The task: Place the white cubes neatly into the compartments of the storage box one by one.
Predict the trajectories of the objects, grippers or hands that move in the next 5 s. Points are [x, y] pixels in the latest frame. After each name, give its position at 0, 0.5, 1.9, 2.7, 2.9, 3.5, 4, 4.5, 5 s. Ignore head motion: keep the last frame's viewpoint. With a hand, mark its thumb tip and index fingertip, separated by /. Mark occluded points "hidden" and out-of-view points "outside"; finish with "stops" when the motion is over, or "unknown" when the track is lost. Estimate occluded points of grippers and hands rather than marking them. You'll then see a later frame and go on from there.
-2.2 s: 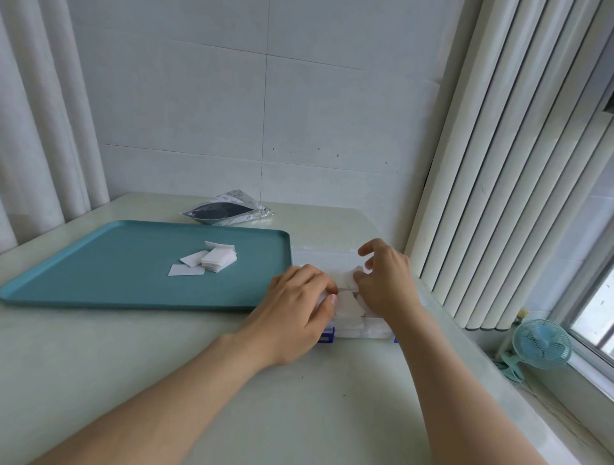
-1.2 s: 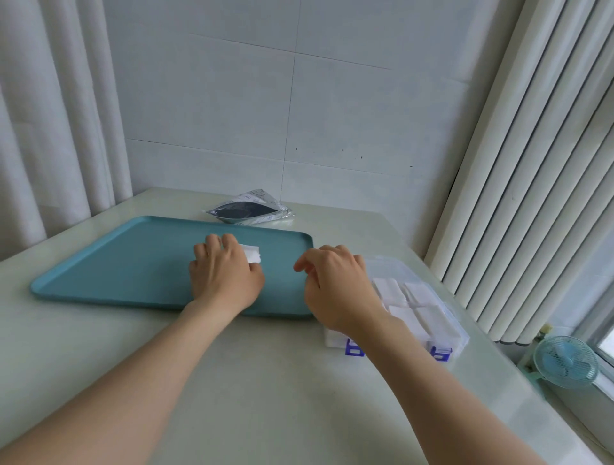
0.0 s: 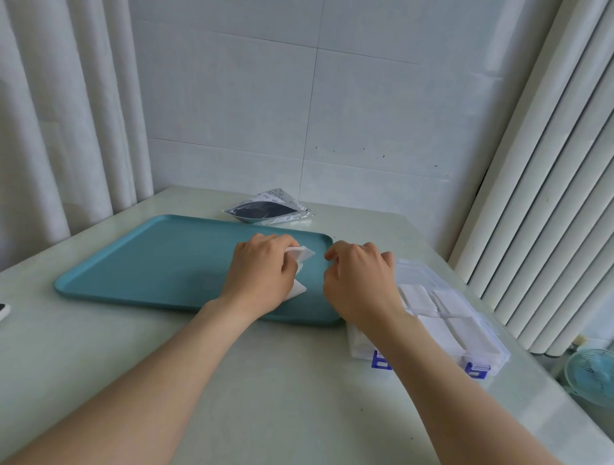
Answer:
stack of white square pads: [298, 255] [301, 243] [291, 259] [291, 269] [298, 268] [299, 254] [343, 251] [460, 306] [453, 334]
left hand: [286, 252]/[297, 252] [298, 251]/[304, 245] [324, 252]/[340, 251] [321, 255]/[327, 265] [323, 260]/[337, 262] [326, 264]/[332, 271] [335, 278]/[333, 254] [389, 310]/[409, 314] [398, 325]/[421, 329]
right hand: [340, 266]/[328, 253] [325, 243]/[320, 243] [311, 256]/[306, 250] [286, 295]/[283, 229] [282, 295]/[283, 239] [297, 291]/[291, 252] [354, 237]/[330, 231] [457, 286]/[430, 283] [451, 314]/[430, 309]

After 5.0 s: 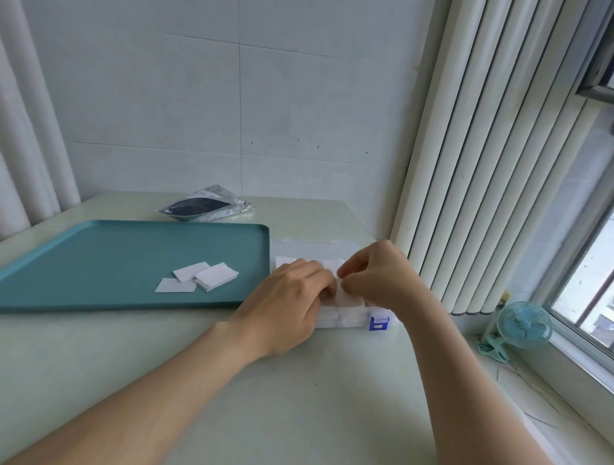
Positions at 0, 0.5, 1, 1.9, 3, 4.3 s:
stack of white square pads: [216, 276] [216, 276] [221, 270] [207, 270] [207, 255] [221, 255]
left hand: [307, 293]/[330, 294] [309, 281]/[323, 285] [225, 269]/[204, 267] [190, 279]/[192, 277] [195, 263]/[211, 251] [200, 253]/[228, 248]
right hand: [357, 279]/[340, 276] [342, 273]/[331, 275] [282, 266]/[273, 269] [217, 275]/[236, 279] [232, 282]/[235, 279] [242, 253]/[226, 249]

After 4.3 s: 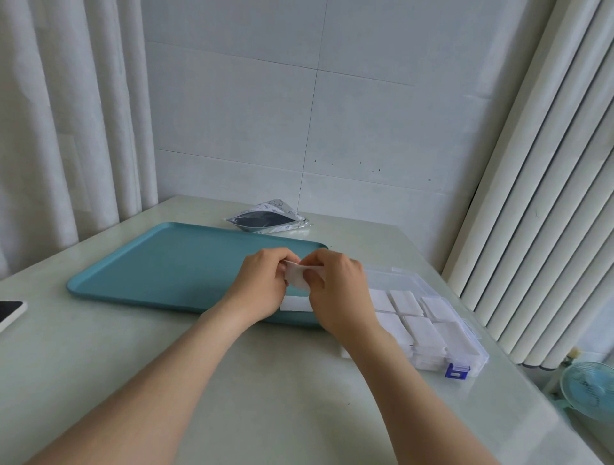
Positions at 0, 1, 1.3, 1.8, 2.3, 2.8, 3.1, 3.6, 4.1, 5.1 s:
stack of white square pads: [299, 275] [306, 262] [299, 266] [303, 272] [274, 253] [271, 262] [275, 261] [293, 260] [287, 263] [246, 249]
single white square pad: [296, 304] [296, 304] [296, 304] [296, 304] [296, 304] [285, 304] [290, 258] [288, 265] [280, 266] hidden
left hand: [274, 269]/[300, 268] [305, 255]/[320, 253] [304, 260]/[309, 255] [315, 271]/[322, 270] [280, 257]/[291, 260] [267, 257]/[286, 259] [269, 256]/[293, 254] [289, 258]/[316, 263] [282, 258]/[309, 259] [245, 250]/[261, 249]
right hand: [316, 275]/[300, 268] [308, 252]/[314, 262] [309, 255]/[313, 251] [285, 292]/[296, 254] [299, 283]/[305, 264] [301, 300]/[291, 285] [305, 260]/[305, 259] [289, 276]/[289, 267] [313, 264]/[305, 258] [285, 304]/[258, 291]

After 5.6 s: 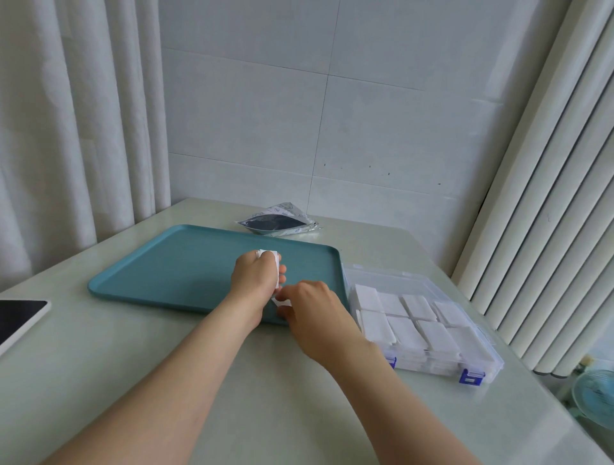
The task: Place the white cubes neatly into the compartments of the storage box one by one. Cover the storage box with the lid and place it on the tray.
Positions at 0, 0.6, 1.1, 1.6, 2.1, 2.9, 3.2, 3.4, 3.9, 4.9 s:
stack of white square pads: [271, 264] [276, 268] [306, 277] [320, 282] [365, 258] [502, 341] [499, 339] [506, 351] stops
single white square pad: [281, 301] [295, 287] [307, 274] [316, 282] hidden hidden hidden hidden hidden hidden
left hand: [271, 260]/[281, 261] [272, 261]/[281, 259] [300, 266]/[320, 268] [319, 288]/[339, 278] [330, 279]/[336, 269] [441, 327]/[451, 333] [433, 331]/[439, 338] [420, 315]/[426, 324] [353, 286]/[352, 304] [362, 251]/[364, 265]
right hand: [287, 304]/[285, 306] [305, 300]/[292, 268] [320, 266]/[311, 256] [323, 267]/[322, 259] [362, 248]/[348, 237] [476, 320]/[455, 311] [469, 333]/[455, 320] [481, 336]/[463, 301] [471, 332]/[486, 333] [479, 294]/[467, 262]

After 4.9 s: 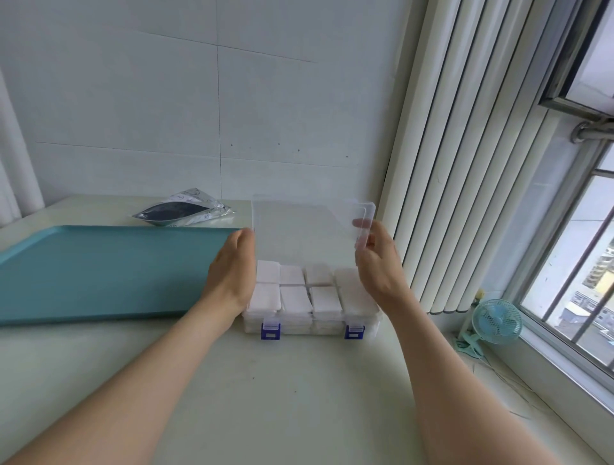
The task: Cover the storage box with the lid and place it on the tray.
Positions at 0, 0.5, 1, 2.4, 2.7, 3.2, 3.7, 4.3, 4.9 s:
left hand: [247, 227]/[259, 241] [274, 241]/[274, 281] [319, 317]/[298, 291] [300, 326]/[298, 287] [296, 281]/[291, 287] [285, 278]/[292, 285] [286, 278]/[291, 294] stops
right hand: [364, 252]/[352, 224] [369, 236]/[354, 245] [334, 269]/[336, 274] [343, 319]/[318, 285] [341, 324]/[318, 288] [345, 339]/[319, 286] [341, 335]/[318, 285] [335, 335]/[316, 284] [346, 330]/[328, 290]

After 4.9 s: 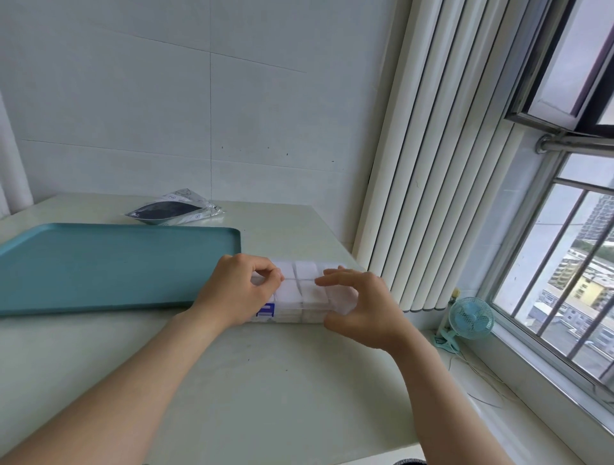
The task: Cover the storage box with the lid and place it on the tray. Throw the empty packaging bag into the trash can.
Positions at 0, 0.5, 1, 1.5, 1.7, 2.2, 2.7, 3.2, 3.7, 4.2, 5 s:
clear plastic storage box with blue latches: [300, 290] [301, 291] [297, 272] [196, 231] [158, 238] [137, 253] stops
silver foil packaging bag: [175, 208] [175, 208] [175, 208] [175, 208] [175, 208] [175, 208] [175, 208] [165, 204] [214, 193] [257, 212] [232, 214]
left hand: [276, 270]/[281, 282] [278, 270]/[280, 277] [258, 245]/[245, 269] [164, 221]/[156, 218] [130, 226]/[117, 222] [145, 243]/[159, 254] [147, 240]/[143, 254] [143, 240]/[140, 252] [141, 229]/[127, 205] [189, 213]/[191, 211] [161, 222]/[171, 232]
right hand: [331, 317]/[315, 283] [327, 288]/[324, 275] [344, 268]/[354, 253] [221, 269]/[251, 213] [181, 276]/[201, 220] [168, 264]/[184, 257] [191, 220]/[194, 227] [176, 214]/[187, 229] [219, 191]/[208, 169] [283, 195]/[288, 196] [270, 218]/[264, 243]

